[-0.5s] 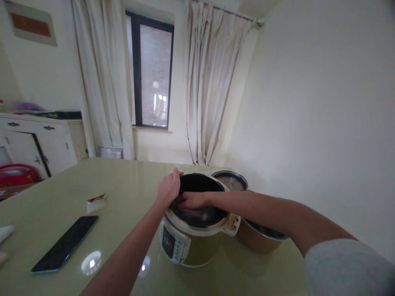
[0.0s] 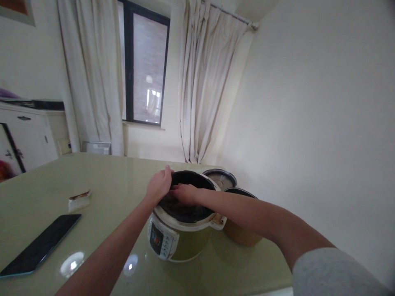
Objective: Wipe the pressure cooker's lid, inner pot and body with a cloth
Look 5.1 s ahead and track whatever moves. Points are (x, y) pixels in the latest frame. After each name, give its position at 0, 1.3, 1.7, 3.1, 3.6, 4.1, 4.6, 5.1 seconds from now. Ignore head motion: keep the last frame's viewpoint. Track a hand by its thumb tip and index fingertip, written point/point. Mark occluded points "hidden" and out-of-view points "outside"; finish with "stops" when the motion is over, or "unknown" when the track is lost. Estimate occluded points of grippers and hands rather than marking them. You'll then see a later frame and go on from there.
copper-colored inner pot: (242, 226) (242, 226) (242, 226) (242, 226) (242, 226) (242, 226) (248, 214) (258, 228)
gray-purple patterned cloth: (179, 206) hidden (191, 207) hidden (184, 206) (150, 162) (128, 221) (121, 225)

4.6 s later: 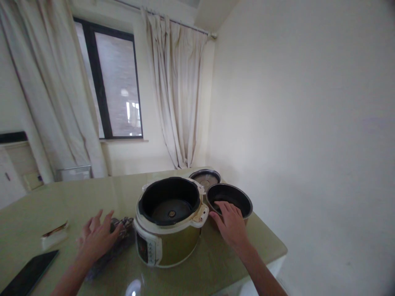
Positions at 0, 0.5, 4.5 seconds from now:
green and white pressure cooker body: (170, 231) (172, 229) (175, 240)
white and maroon pressure cooker lid: (206, 179) (206, 179) (172, 200)
copper-colored inner pot: (230, 206) (241, 217) hidden
gray-purple patterned cloth: (112, 243) (103, 245) (103, 245)
left hand: (119, 218)/(115, 212) (159, 223)/(164, 226) unknown
right hand: (212, 211)/(214, 204) (242, 224)/(240, 219) (198, 185)/(196, 176)

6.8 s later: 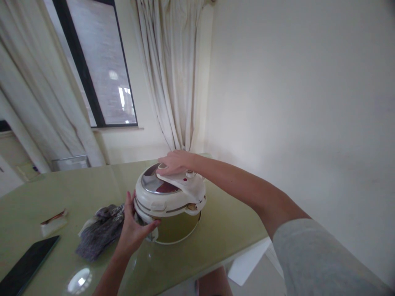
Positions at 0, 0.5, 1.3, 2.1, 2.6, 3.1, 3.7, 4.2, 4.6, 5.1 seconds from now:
green and white pressure cooker body: (171, 225) (172, 225) (174, 222) (174, 224) (174, 223) (174, 223) (173, 225) (173, 224) (173, 225) (178, 219)
white and maroon pressure cooker lid: (169, 186) (172, 186) (172, 182) (173, 183) (172, 185) (172, 185) (172, 185) (172, 185) (171, 186) (177, 182)
left hand: (159, 217)/(127, 192) (158, 217)/(130, 190) (159, 216)/(138, 188) (160, 216)/(138, 187) (159, 215)/(136, 188) (160, 216)/(137, 187) (160, 216)/(136, 188) (159, 215)/(136, 189) (159, 215)/(135, 189) (164, 230)/(142, 205)
right hand: (156, 173)/(163, 166) (158, 174)/(169, 167) (158, 167)/(172, 160) (172, 174)/(164, 169) (163, 169)/(168, 162) (162, 165)/(169, 163) (162, 163)/(170, 161) (162, 169)/(166, 160) (167, 169)/(159, 157) (209, 208)/(205, 200)

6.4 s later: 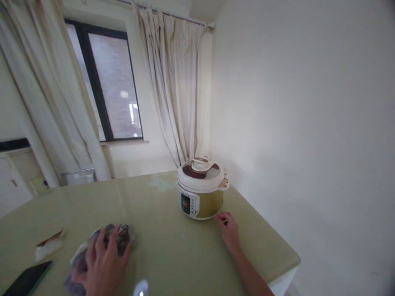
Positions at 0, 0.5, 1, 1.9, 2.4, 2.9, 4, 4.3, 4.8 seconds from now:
green and white pressure cooker body: (201, 201) (201, 201) (201, 201) (178, 237) (157, 262) hidden (148, 272) stops
white and maroon pressure cooker lid: (201, 173) (201, 173) (201, 173) (176, 197) (157, 211) (161, 211) (152, 223) stops
gray-purple patterned cloth: (102, 253) (106, 229) (104, 232) (101, 232) (101, 232) (101, 232) (137, 167) (146, 178) (145, 177)
left hand: (131, 241)/(121, 228) (111, 226)/(103, 222) (141, 206)/(128, 201) (140, 232)/(146, 227) (119, 201)/(123, 196) unknown
right hand: (216, 214)/(217, 220) (220, 212)/(219, 222) (232, 199)/(228, 194) (218, 200)/(205, 195) (168, 179)/(174, 171) (144, 187)/(157, 182) (125, 181)/(143, 144) (152, 178)/(158, 164) (160, 166)/(161, 154)

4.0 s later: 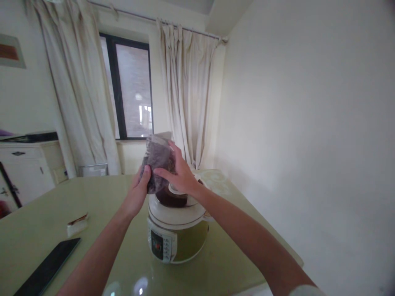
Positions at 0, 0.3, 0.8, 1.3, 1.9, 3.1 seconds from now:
gray-purple patterned cloth: (159, 163) (165, 173) (167, 171) (177, 182) (184, 190) (173, 220)
left hand: (149, 166)/(154, 165) (140, 163)/(148, 159) (158, 148)/(159, 140) (165, 155)/(154, 142) (169, 179)/(165, 174) unknown
right hand: (156, 171)/(169, 142) (177, 171)/(179, 160) (186, 161)/(182, 152) (191, 158)/(192, 143) (193, 160)/(198, 153) (168, 224)/(159, 199)

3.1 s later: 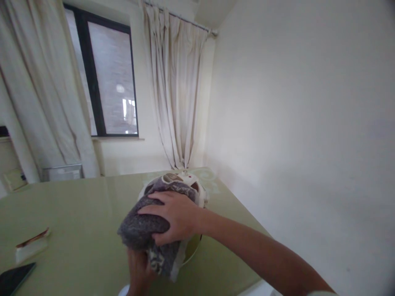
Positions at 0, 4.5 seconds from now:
gray-purple patterned cloth: (158, 229) (185, 263)
right hand: (150, 238)/(139, 209) (164, 266)/(168, 235)

